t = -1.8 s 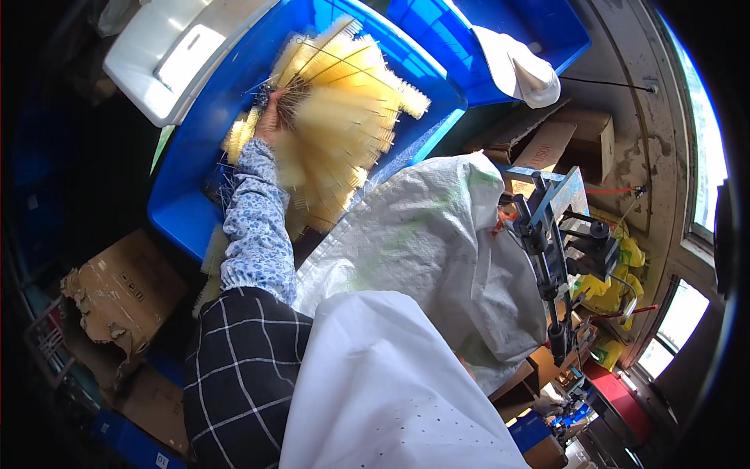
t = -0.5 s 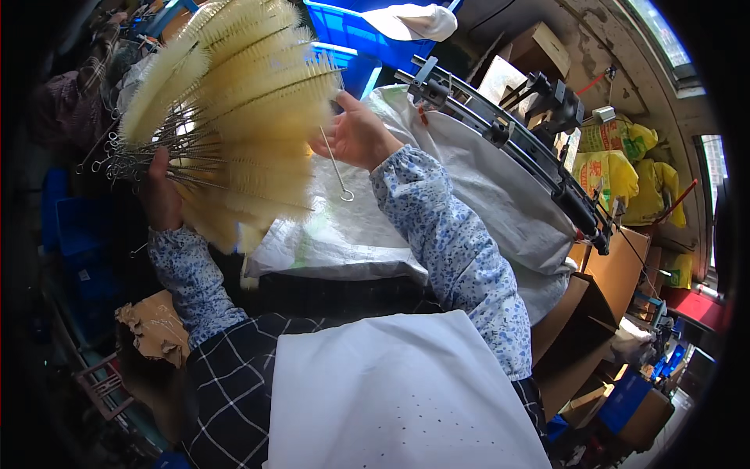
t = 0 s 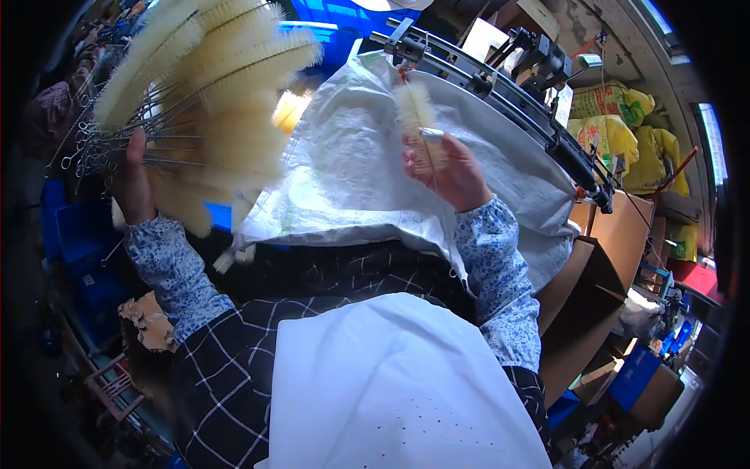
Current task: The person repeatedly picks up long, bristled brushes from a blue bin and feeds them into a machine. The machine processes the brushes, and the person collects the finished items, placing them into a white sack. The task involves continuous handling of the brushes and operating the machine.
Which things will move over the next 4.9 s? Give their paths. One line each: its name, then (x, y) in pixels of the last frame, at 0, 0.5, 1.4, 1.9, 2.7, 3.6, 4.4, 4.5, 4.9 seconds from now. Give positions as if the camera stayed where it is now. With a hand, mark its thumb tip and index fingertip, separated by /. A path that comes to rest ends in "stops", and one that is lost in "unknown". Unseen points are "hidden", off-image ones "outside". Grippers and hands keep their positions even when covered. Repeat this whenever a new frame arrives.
bunch of yellow bottle brushes: (205, 111) (304, 154) (330, 158) (323, 170) (332, 165) (346, 157) (332, 173) stops
yellow bottle brush: (418, 127) (512, 173) (428, 91) stops
yellow bottle brush: hidden hidden hidden (230, 206) (230, 206) hidden (351, 29) (372, 90) (404, 114)
left hand: (133, 130)/(123, 120) (373, 179)/(388, 168) (418, 204)/(429, 182) (429, 254)/(434, 225) (427, 271)/(440, 259) (415, 268)/(427, 251) (380, 300)/(400, 276) (328, 326)/(352, 300) (361, 64)/(385, 13)
right hand: (441, 131)/(406, 131) (518, 185)/(498, 167) (397, 178)/(391, 111) (413, 166)/(395, 132) (442, 248)/(427, 231) (286, 304)/(290, 284) (441, 128)/(426, 111) (437, 152)/(427, 137) (456, 246)/(462, 244)

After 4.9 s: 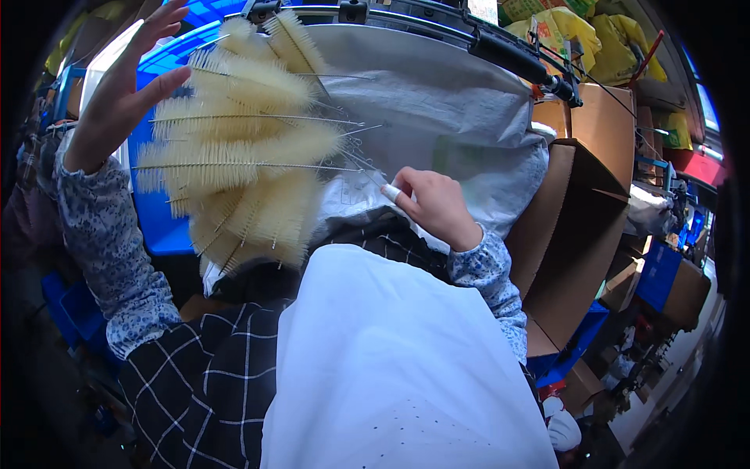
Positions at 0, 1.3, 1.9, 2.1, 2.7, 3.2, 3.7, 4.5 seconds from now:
bunch of yellow bottle brushes: (252, 158) (260, 108) (281, 85) stops
yellow bottle brush: hidden (457, 96) (453, 110) (463, 74) (481, 4) (478, 0) (495, 10) outside
yellow bottle brush: hidden hidden hidden (275, 59) (275, 59) (275, 59) (275, 59) (220, 46)
left hand: (181, 64)/(187, 6) (310, 181)/(321, 170) (242, 135)/(270, 78) (196, 111)/(218, 47) (199, 119)/(213, 81) (203, 118)/(220, 79) (185, 126)/(196, 84) (125, 136)/(117, 86)
right hand: (395, 192)/(403, 187) (539, 153)/(538, 148) (468, 118)/(462, 101) (491, 81)/(484, 60) (498, 14)/(491, 6) (490, 6)/outside (528, 42)/(545, 26) (508, 25)/(516, 14)

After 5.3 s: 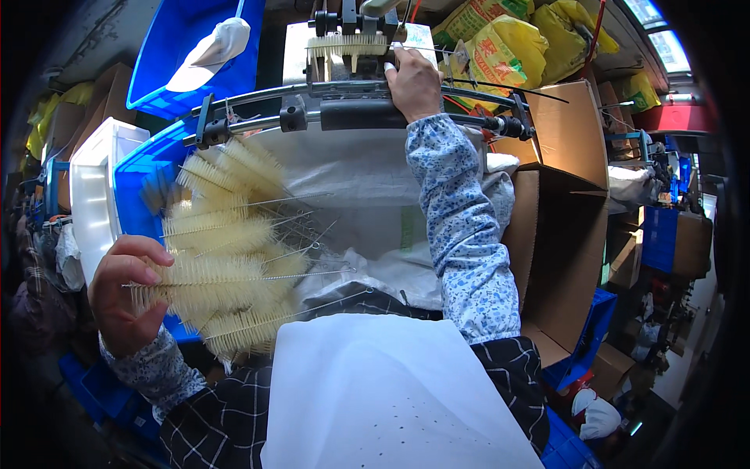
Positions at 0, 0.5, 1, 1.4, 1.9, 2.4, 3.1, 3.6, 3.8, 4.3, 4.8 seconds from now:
yellow bottle brush: (348, 46) (419, 50) (404, 178) (339, 217) stops
yellow bottle brush: (202, 283) (183, 264) (247, 244) (321, 159) (408, 57) (406, 56) (418, 50) (389, 46) (370, 44) (344, 43) (424, 46)
yellow bottle brush: (246, 328) (246, 328) (246, 328) (246, 328) (236, 327) (239, 325) (187, 306) (163, 310) (174, 311) (197, 313) (190, 296)
left hand: (164, 308)/(146, 276) (149, 278)/(136, 254) (203, 255)/(196, 232) (230, 312)/(210, 253) (217, 347)/(215, 312) (220, 347)/(221, 313) (145, 333)/(128, 310) (117, 337)/(107, 311) (123, 338)/(112, 311) (139, 342)/(125, 307) (137, 323)/(126, 288)
right hand: (389, 67)/(397, 51) (466, 64)/(470, 51) (475, 171)/(471, 136) (341, 179)/(334, 155) (423, 67)/(421, 56) (419, 62)/(416, 51) (455, 74)/(464, 56) (429, 69)/(437, 52) (415, 66)/(422, 49) (387, 64)/(396, 48) (463, 67)/(466, 56)

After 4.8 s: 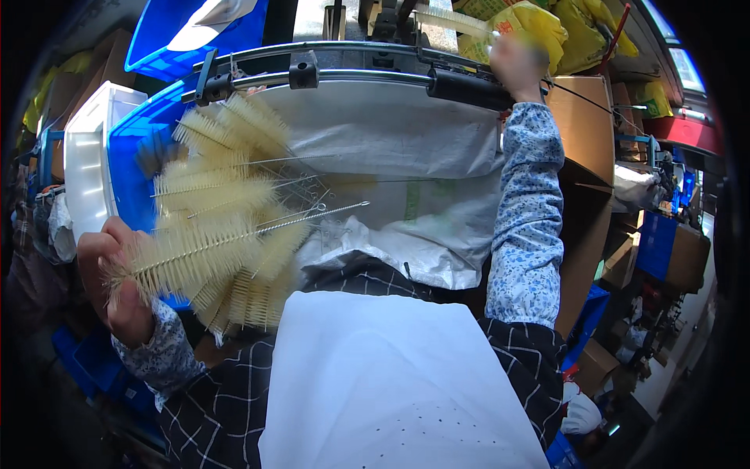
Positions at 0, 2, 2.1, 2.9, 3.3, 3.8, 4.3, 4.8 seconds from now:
yellow bottle brush: (187, 254) (448, 20) (451, 24) (424, 13) (381, 1) (432, 12) (468, 24) (430, 193)
yellow bottle brush: hidden (263, 264) (258, 259) (243, 265) (265, 278) (241, 265) (248, 262) (282, 257)
left hand: (127, 285)/(117, 245) (209, 303)/(208, 288) (206, 301)/(204, 287) (185, 311)/(171, 301) (207, 331)/(191, 316) (187, 313)/(172, 304) (189, 314)/(174, 304) (230, 298)/(228, 286)
right hand: (491, 47)/(495, 37) (471, 38)/(475, 13) (475, 41)/(485, 15) (465, 41)/(473, 27) (425, 29)/(436, 13) (472, 41)/(480, 28) (528, 49)/(527, 42) (488, 196)/(479, 156)

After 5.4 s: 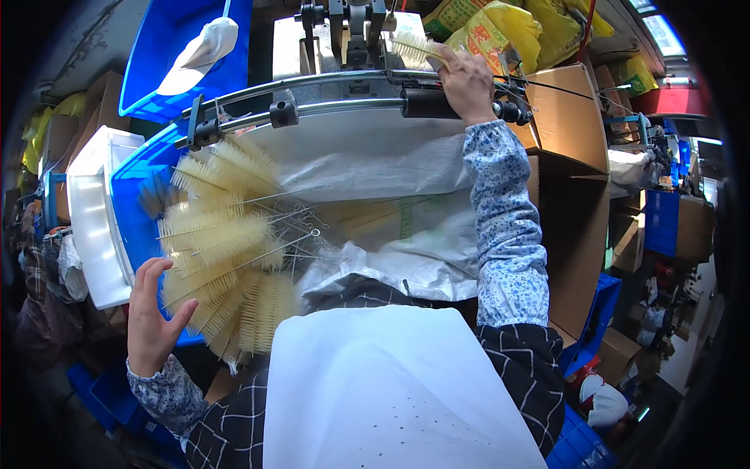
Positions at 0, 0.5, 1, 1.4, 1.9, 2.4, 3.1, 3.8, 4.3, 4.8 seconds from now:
yellow bottle brush: (417, 49) (404, 43) (412, 39) (391, 35) (331, 37) (392, 34) (423, 45) (402, 129) (376, 230) (376, 230)
yellow bottle brush: (205, 285) (190, 293) (204, 278) (204, 284) (221, 287) (214, 287) (255, 270) (304, 241) (407, 45) (402, 45)
yellow bottle brush: hidden hidden hidden hidden hidden hidden hidden hidden (230, 246) (210, 268)
left hand: (192, 303)/(169, 263) (169, 316)/(152, 296) (179, 304)/(159, 279) (179, 311)/(159, 286) (191, 315)/(172, 288) (184, 316)/(165, 288) (215, 298)/(207, 278) (264, 274)/(268, 239) (213, 278)/(212, 252) (169, 301)/(164, 294)
right hand: (431, 61)/(431, 48) (422, 52)/(419, 39) (445, 56)/(456, 36) (432, 55)/(439, 38) (374, 53)/(382, 38) (435, 56)/(440, 41) (483, 71)/(481, 64) (340, 234)/(320, 221) (430, 55)/(422, 43) (423, 53)/(418, 43)

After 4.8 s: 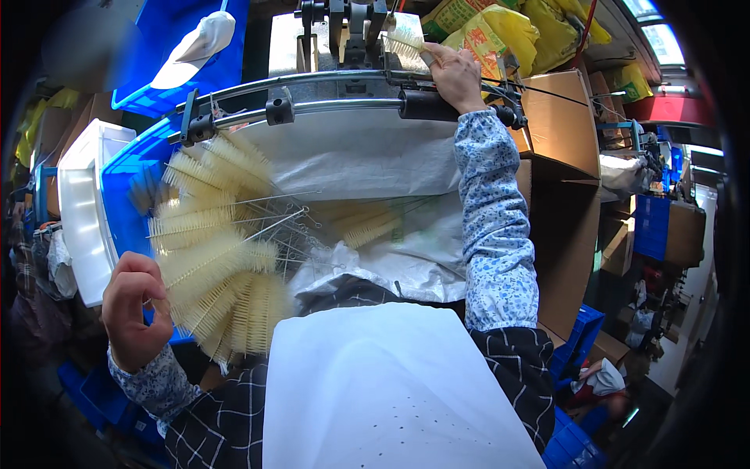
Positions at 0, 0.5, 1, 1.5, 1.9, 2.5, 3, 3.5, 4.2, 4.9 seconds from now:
yellow bottle brush: (407, 47) (407, 38) (405, 38) (367, 32) (337, 31) (400, 36) (423, 36) (433, 128) (371, 230) (371, 230)
yellow bottle brush: (205, 265) (221, 271) (222, 268) (225, 275) (235, 281) (225, 282) (216, 270) (255, 248) (409, 41) (408, 43)
yellow bottle brush: hidden hidden hidden hidden hidden hidden hidden hidden (240, 254) (224, 259)
left hand: (162, 298)/(158, 291) (168, 307)/(161, 304) (168, 304)/(159, 303) (168, 312)/(161, 313) (175, 318)/(169, 320) (170, 317)/(162, 320) (165, 306)/(152, 298) (192, 266)/(188, 237) (223, 284)/(220, 247) (198, 281)/(196, 240)
right hand: (427, 56)/(423, 46) (427, 49)/(426, 28) (445, 60)/(453, 44) (413, 52)/(420, 39) (378, 49)/(387, 36) (438, 58)/(444, 44) (470, 53)/(471, 42) (507, 134)/(492, 110) (433, 56)/(427, 44) (429, 49)/(422, 39)

